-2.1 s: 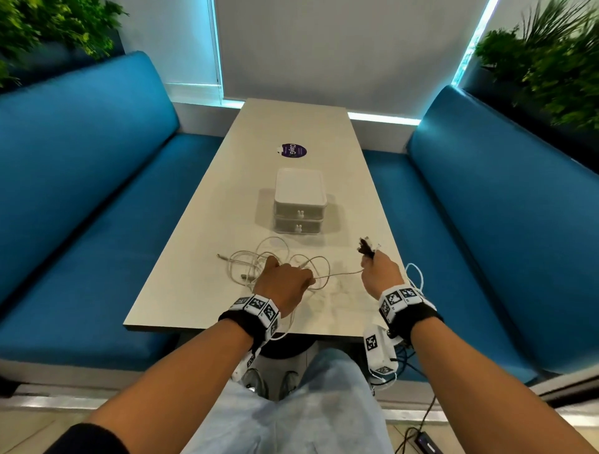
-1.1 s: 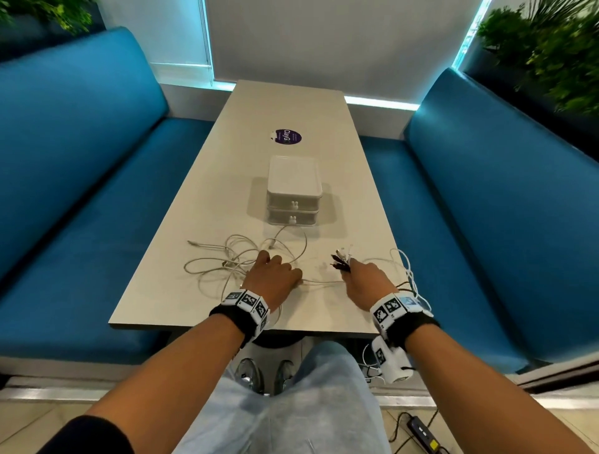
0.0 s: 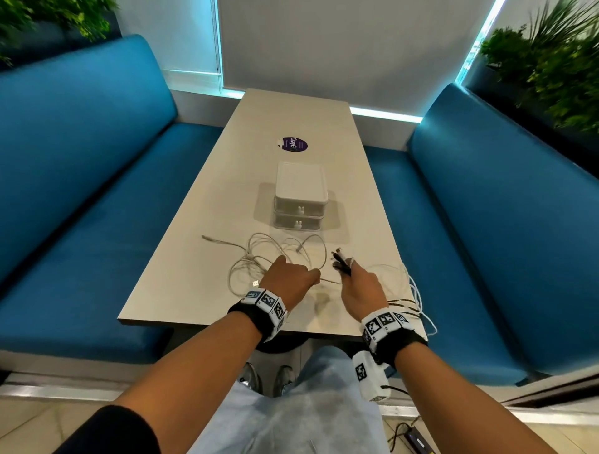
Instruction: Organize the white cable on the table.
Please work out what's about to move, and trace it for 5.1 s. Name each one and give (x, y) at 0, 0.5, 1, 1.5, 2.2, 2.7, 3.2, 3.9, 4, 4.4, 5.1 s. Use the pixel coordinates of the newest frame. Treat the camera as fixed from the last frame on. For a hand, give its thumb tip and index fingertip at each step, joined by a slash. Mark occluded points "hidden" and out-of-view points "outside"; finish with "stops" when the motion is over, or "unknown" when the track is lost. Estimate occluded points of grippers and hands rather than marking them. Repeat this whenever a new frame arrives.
bundle of black and white cables: (343, 265) (353, 275) (327, 277) (349, 273) (328, 273) (358, 261) (345, 263) (321, 278) (324, 280) (362, 269) (326, 278)
white cable: (323, 278) (319, 279) (306, 262) (321, 273) (313, 257) (326, 271) (328, 287) (308, 275) (312, 278) (329, 275) (315, 275)
left hand: (311, 277)/(308, 276) (299, 275)/(293, 277) (309, 282)/(306, 287) (303, 274)/(299, 276) (321, 280)/(312, 278) (300, 277)/(303, 275) (303, 287)/(307, 285) (308, 286)/(306, 291) (309, 283)/(304, 285) (304, 278)/(302, 279) (316, 282)/(312, 286)
right hand: (342, 273)/(342, 268) (357, 282)/(359, 281) (329, 285)/(330, 283) (353, 281)/(356, 278) (327, 281)/(327, 285) (360, 268)/(362, 272) (349, 270)/(350, 266) (324, 286)/(323, 284) (325, 288)/(328, 289) (363, 275)/(366, 276) (329, 287)/(326, 288)

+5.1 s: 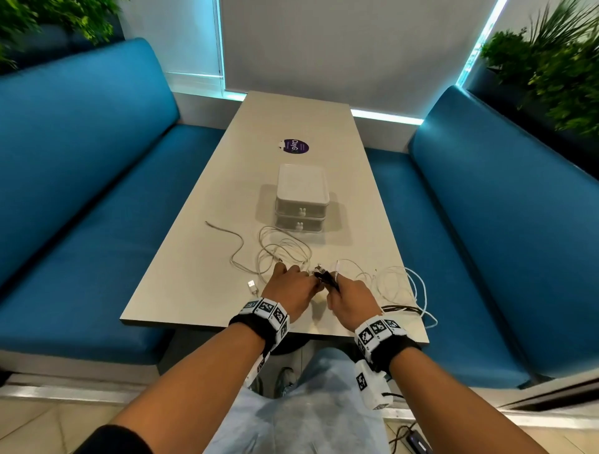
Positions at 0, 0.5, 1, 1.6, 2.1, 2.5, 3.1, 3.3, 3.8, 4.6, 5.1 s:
bundle of black and white cables: (328, 279) (369, 271) (331, 279) (399, 260) (341, 279) (336, 286) (326, 292) (328, 277) (332, 258) (330, 241) (344, 241)
white cable: (316, 276) (328, 280) (319, 274) hidden hidden hidden hidden hidden hidden hidden hidden
white cable: (269, 247) (269, 247) (269, 247) (269, 247) (269, 247) (269, 247) (269, 247) (268, 240) (277, 252) (300, 255) (329, 269)
left hand: (318, 283)/(314, 287) (296, 282)/(299, 281) (309, 288)/(315, 290) (302, 276)/(308, 265) (335, 268)/(333, 247) (336, 268)/(333, 269) (328, 269)/(317, 273) (298, 240)/(299, 236) (264, 264)/(280, 249) (301, 235)/(295, 237) (314, 266)/(305, 275)
right hand: (331, 288)/(327, 289) (376, 277)/(376, 276) (333, 285)/(333, 284) (410, 270)/(405, 271) (340, 286)/(335, 291) (330, 293)/(326, 303) (320, 299)/(318, 309) (328, 286)/(326, 297) (331, 268)/(323, 276) (317, 245)/(319, 263) (330, 242)/(327, 254)

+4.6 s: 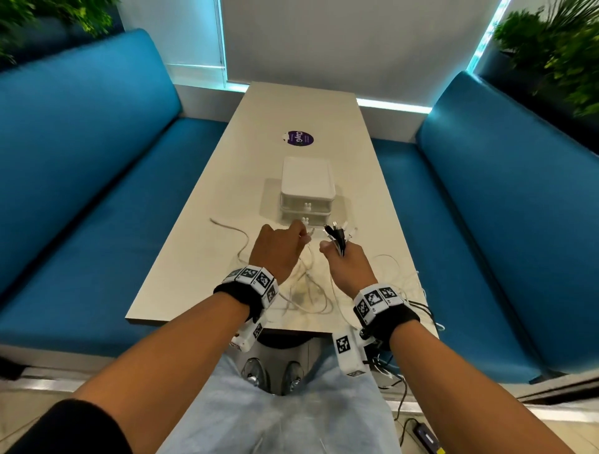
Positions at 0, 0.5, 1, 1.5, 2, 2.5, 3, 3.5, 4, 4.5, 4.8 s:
bundle of black and white cables: (337, 238) (351, 237) (384, 245) (335, 256) (346, 253) (355, 245) (335, 255) (374, 249) (378, 258) (381, 261) (354, 257)
white cable: (306, 262) (322, 262) (326, 272) (318, 278) (318, 262) (330, 261) (324, 264) (322, 252) (321, 258) (341, 262) (336, 266)
left hand: (307, 232)/(300, 234) (320, 263)/(311, 272) (296, 275)/(298, 280) (303, 271)/(300, 276) (302, 257)/(292, 261) (318, 258)/(308, 259) (320, 259)/(308, 259) (282, 246)/(278, 252) (279, 254)/(280, 242) (308, 265)/(316, 262) (319, 267)/(322, 264)
right hand: (323, 242)/(326, 260) (337, 239)/(333, 251) (383, 252)/(378, 260) (333, 265)/(331, 276) (348, 261)/(352, 263) (357, 252)/(360, 256) (340, 263)/(342, 264) (377, 257)/(376, 263) (384, 266)/(388, 273) (384, 268)/(387, 275) (354, 263)/(357, 266)

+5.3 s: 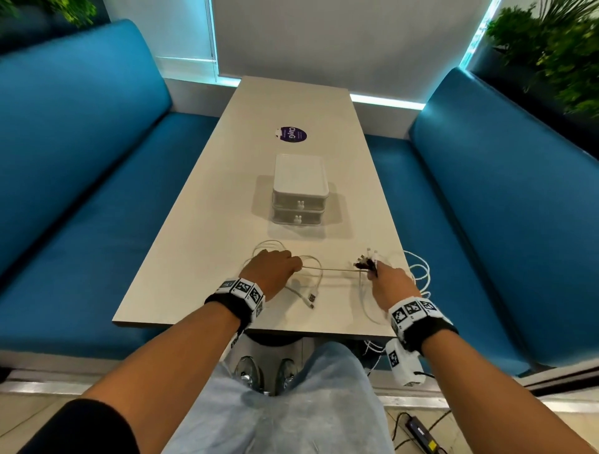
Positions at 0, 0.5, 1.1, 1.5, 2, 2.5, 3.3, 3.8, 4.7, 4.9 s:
bundle of black and white cables: (367, 265) (331, 264) (357, 258) (329, 273) (353, 268) (340, 284) (358, 263) (358, 255) (353, 245) (341, 244)
white cable: (326, 269) (320, 268) (328, 269) (318, 277) (328, 275) (326, 286) (333, 280) (330, 288) hidden hidden
white cable: hidden hidden (275, 251) (275, 251) (275, 251) (275, 251) (272, 254) (282, 264) (297, 325) (303, 326)
left hand: (291, 265)/(296, 267) (316, 267)/(315, 266) (303, 270)/(300, 271) (319, 281)/(308, 281) (308, 281)/(302, 284) (324, 279)/(314, 275) (275, 274)/(285, 267) (290, 277)/(297, 274) (306, 283)/(310, 282) (313, 293)/(317, 289)
right hand: (375, 272)/(375, 273) (330, 271)/(329, 278) (363, 265)/(366, 269) (329, 281)/(327, 286) (359, 278)/(363, 279) (342, 289)/(346, 287) (357, 272)/(351, 281) (357, 264)/(348, 271) (352, 255)/(351, 260) (335, 254)/(331, 262)

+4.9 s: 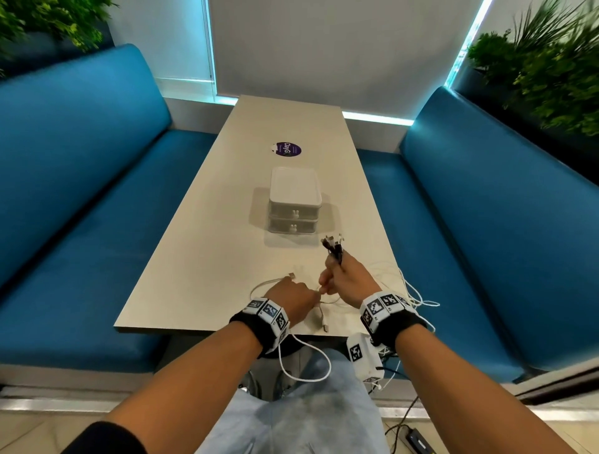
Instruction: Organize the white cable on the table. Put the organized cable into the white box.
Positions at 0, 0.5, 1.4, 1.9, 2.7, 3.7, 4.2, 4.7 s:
bundle of black and white cables: (334, 249) (335, 272) (332, 277) (335, 263) (354, 262) (322, 278) (315, 278) (305, 289)
white cable: (298, 323) (301, 280) (300, 288) (320, 288) (319, 289) (315, 294) hidden hidden
left hand: (308, 297)/(312, 294) (284, 277)/(285, 278) (302, 291)/(278, 298) (309, 284)/(297, 292) (292, 279)/(288, 285) (311, 290)/(304, 299) (324, 263)/(321, 262) (312, 255)/(297, 274)
right hand: (329, 259)/(325, 266) (340, 278)/(344, 279) (329, 286)/(333, 291) (335, 270)/(340, 274) (356, 269)/(359, 271) (324, 285)/(329, 287) (310, 284)/(312, 289) (289, 303)/(295, 297)

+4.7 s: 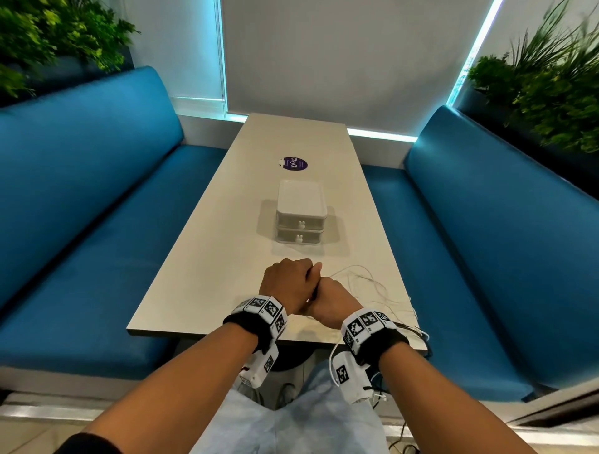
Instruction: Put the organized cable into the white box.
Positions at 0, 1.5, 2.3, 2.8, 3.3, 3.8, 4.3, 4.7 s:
bundle of black and white cables: (311, 296) (301, 253) (301, 260) (299, 287) (326, 266) (292, 264) (303, 264) (303, 257)
left hand: (317, 263)/(303, 281) (308, 268)/(275, 307) (268, 217)/(277, 228) (269, 231)/(267, 239) (274, 254)/(263, 251) (200, 237)/(184, 248) (208, 239)/(193, 250) (189, 226)/(174, 240)
right hand: (295, 309)/(301, 303) (309, 264)/(316, 277) (318, 299)/(325, 299) (335, 306)/(344, 302) (365, 290)/(376, 295) (372, 295)/(376, 295) (384, 294)/(398, 299) (404, 297)/(420, 300)

